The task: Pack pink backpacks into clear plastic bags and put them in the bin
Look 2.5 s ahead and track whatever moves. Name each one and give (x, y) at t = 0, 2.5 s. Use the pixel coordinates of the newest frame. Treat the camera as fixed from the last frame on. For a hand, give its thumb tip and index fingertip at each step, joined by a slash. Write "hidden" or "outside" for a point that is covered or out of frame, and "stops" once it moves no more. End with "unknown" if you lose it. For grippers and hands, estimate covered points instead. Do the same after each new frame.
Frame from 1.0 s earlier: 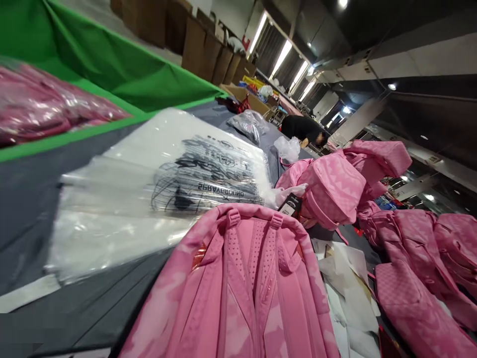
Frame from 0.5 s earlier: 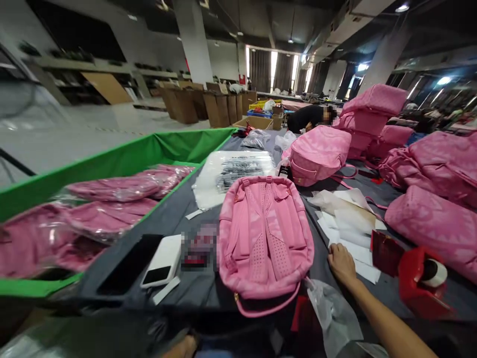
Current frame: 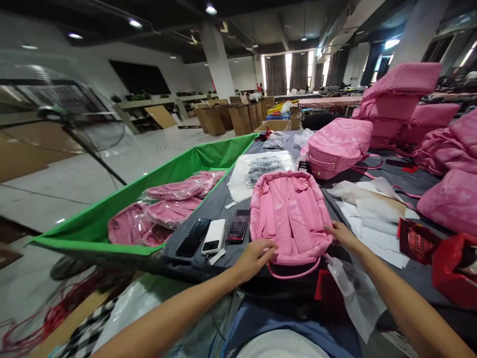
pink camouflage backpack: (291, 217) (298, 227)
left hand: (273, 249)/(276, 250) (296, 213)/(294, 201)

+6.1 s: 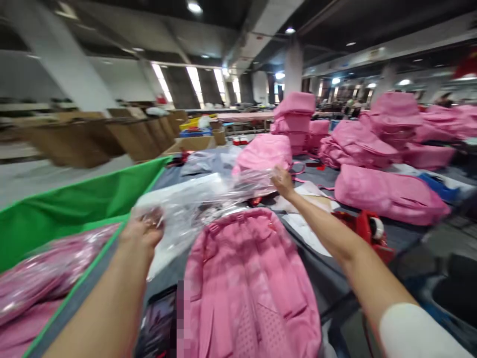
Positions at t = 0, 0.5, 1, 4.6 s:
clear plastic bag: (205, 204) (226, 212) (231, 222) (256, 277)
right hand: (262, 183)/(267, 184) (270, 224)/(272, 228) (287, 231)/(280, 229) (334, 324)/(319, 327)

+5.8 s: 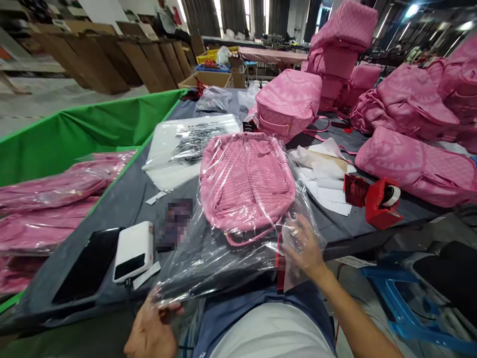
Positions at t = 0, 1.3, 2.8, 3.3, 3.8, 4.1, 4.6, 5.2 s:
clear plastic bag: (242, 214) (246, 207) (246, 216) (246, 218) (243, 217) (253, 211) (247, 209) (248, 203)
translucent white wrapping sheet: (297, 261) (305, 267) hidden hidden hidden hidden hidden hidden
left hand: (153, 301)/(163, 287) (283, 255)/(304, 254) (282, 293)/(294, 287) (177, 292)/(172, 302) unknown
right hand: (283, 242)/(285, 221) (318, 298)/(315, 282) (338, 249)/(336, 249) (338, 254)/(339, 257) (330, 241)/(328, 247) (320, 238)/(324, 248) (333, 249)/(336, 235) (334, 222)/(324, 225)

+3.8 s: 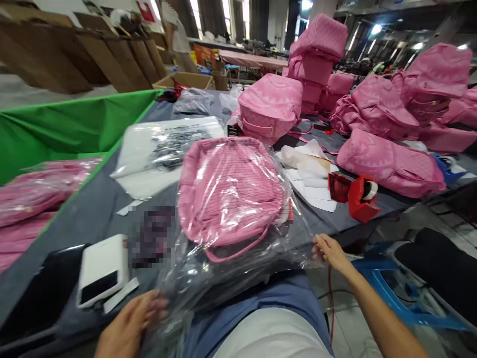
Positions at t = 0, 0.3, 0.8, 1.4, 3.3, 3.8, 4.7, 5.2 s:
clear plastic bag: (233, 221) (243, 213) (237, 213) (237, 206) (233, 196) (235, 197) (238, 199) (233, 199)
right hand: (320, 237)/(318, 243) (310, 235)/(315, 245) (323, 244)/(325, 231) (322, 218)/(313, 222) (391, 204)/(386, 213) (370, 203)/(371, 209) (354, 207)/(363, 218) (360, 214)/(368, 224)

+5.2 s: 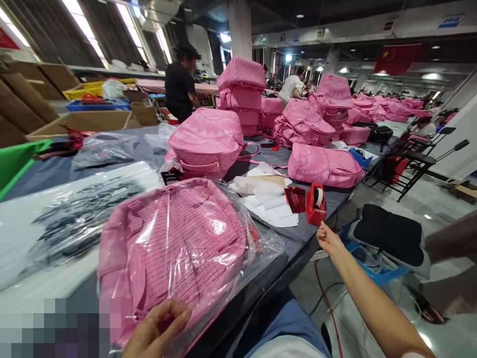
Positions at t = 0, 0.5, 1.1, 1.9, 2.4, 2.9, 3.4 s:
strip of clear tape: (321, 221) (285, 235) (204, 270) hidden hidden hidden hidden
right hand: (317, 219)/(324, 226) (289, 242)/(291, 250) (221, 273)/(224, 268) (222, 278)/(213, 281) (224, 284)/(219, 292) (234, 298)/(218, 300) (230, 307)/(215, 288)

